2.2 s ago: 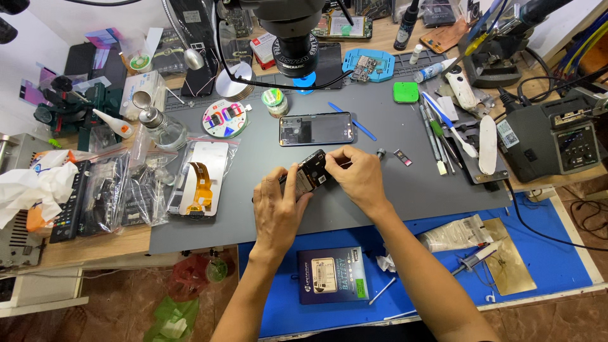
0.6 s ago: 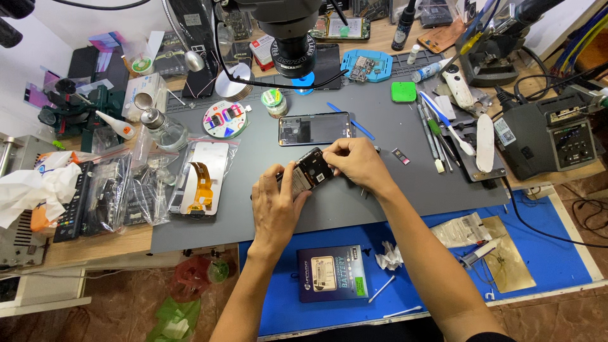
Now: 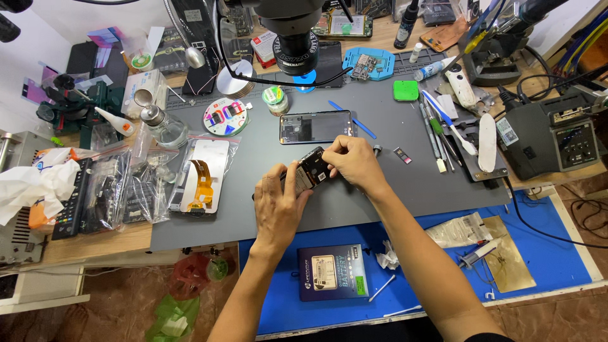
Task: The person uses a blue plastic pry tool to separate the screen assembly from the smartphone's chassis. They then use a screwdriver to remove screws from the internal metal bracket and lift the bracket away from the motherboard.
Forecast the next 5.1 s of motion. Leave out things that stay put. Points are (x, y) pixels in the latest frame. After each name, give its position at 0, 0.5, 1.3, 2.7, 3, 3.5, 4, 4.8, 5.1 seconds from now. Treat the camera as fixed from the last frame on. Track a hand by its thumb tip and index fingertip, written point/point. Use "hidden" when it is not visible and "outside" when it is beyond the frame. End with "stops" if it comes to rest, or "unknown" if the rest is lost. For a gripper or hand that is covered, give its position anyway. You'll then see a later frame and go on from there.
gray precision screwdriver: hidden (377, 171) (393, 174) stops
right hand: (324, 157)/(326, 158) (333, 158)/(325, 153) (333, 175)/(330, 174) (327, 176)/(335, 179) (326, 178)/(333, 179) (325, 179)/(329, 180) (324, 181)/(329, 181) (328, 178)/(328, 180) (329, 178)/(329, 180)

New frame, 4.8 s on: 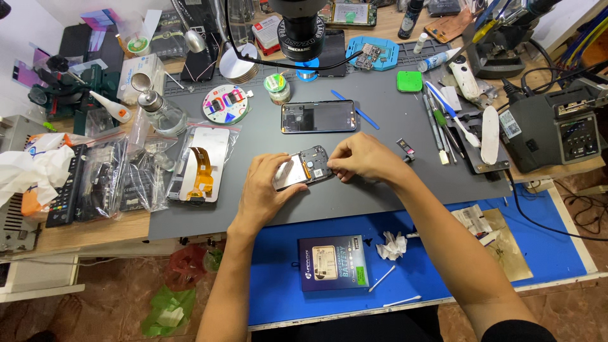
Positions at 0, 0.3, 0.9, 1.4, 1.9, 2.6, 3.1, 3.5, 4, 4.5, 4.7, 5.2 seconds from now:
opened smartphone chassis: (299, 168) (300, 168) (300, 168) (299, 168) (300, 168) (300, 167) (328, 155) (333, 161) (330, 158) (328, 160) (329, 162) (336, 170)
left hand: (304, 187)/(291, 158) (304, 186)/(290, 158) (304, 187)/(290, 158) (304, 186)/(290, 158) (304, 187)/(290, 157) (301, 188)/(293, 147) (333, 158)/(305, 141) (308, 129)/(308, 120) (303, 125)/(302, 121) (301, 132)/(302, 128) (301, 133)/(301, 130) (305, 140)/(305, 132)
right hand: (331, 169)/(330, 170) (332, 168)/(332, 170) (331, 166)/(337, 172) (329, 167)/(337, 173) (338, 162)/(336, 168) (355, 159)/(350, 158) (350, 169)/(326, 156) (358, 164)/(323, 157) (348, 166)/(326, 150) (344, 171)/(326, 154) (349, 167)/(322, 156) (364, 163)/(328, 180)

